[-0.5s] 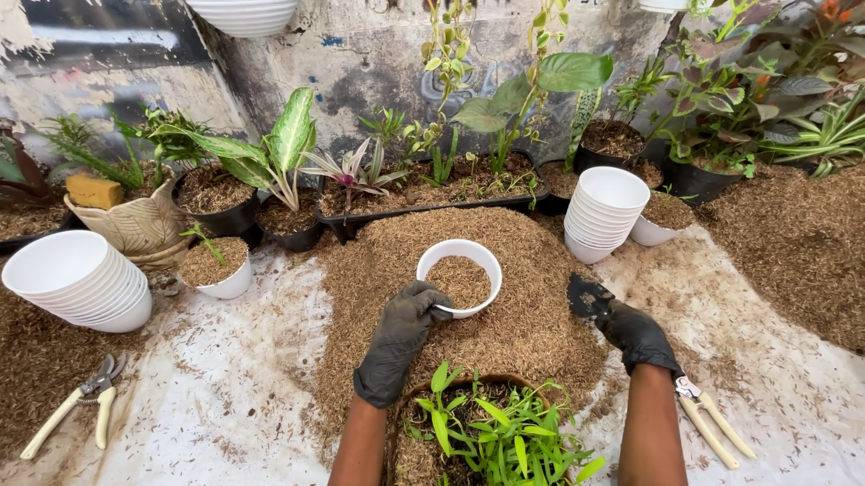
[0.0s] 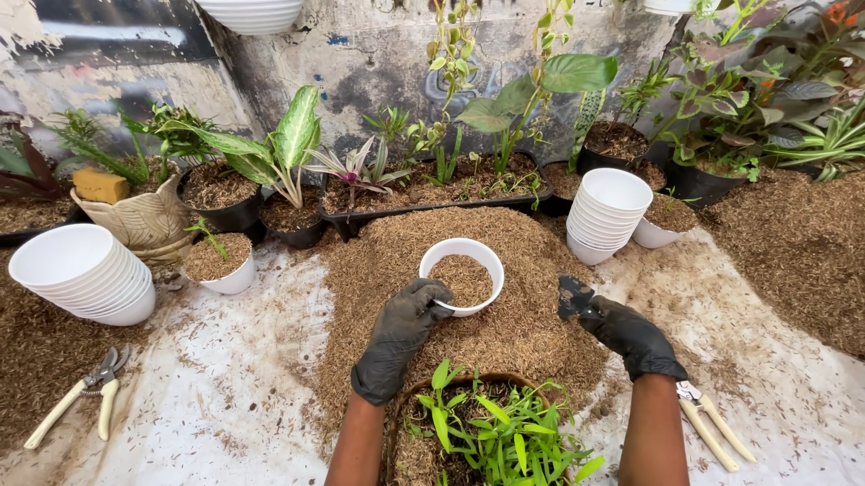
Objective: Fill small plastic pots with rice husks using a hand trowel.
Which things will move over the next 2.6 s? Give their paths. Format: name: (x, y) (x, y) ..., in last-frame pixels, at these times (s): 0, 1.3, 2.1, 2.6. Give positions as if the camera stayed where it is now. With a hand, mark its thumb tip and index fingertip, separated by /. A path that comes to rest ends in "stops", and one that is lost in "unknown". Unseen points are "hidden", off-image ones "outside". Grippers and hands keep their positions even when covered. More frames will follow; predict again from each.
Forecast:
black hand trowel: (574, 298) (553, 252) (548, 303) (545, 272)
left hand: (458, 309)/(453, 301) (456, 310)/(440, 277) stops
right hand: (579, 317)/(585, 311) (572, 290)/(583, 274) (566, 312)/(570, 308) (560, 295)/(557, 288)

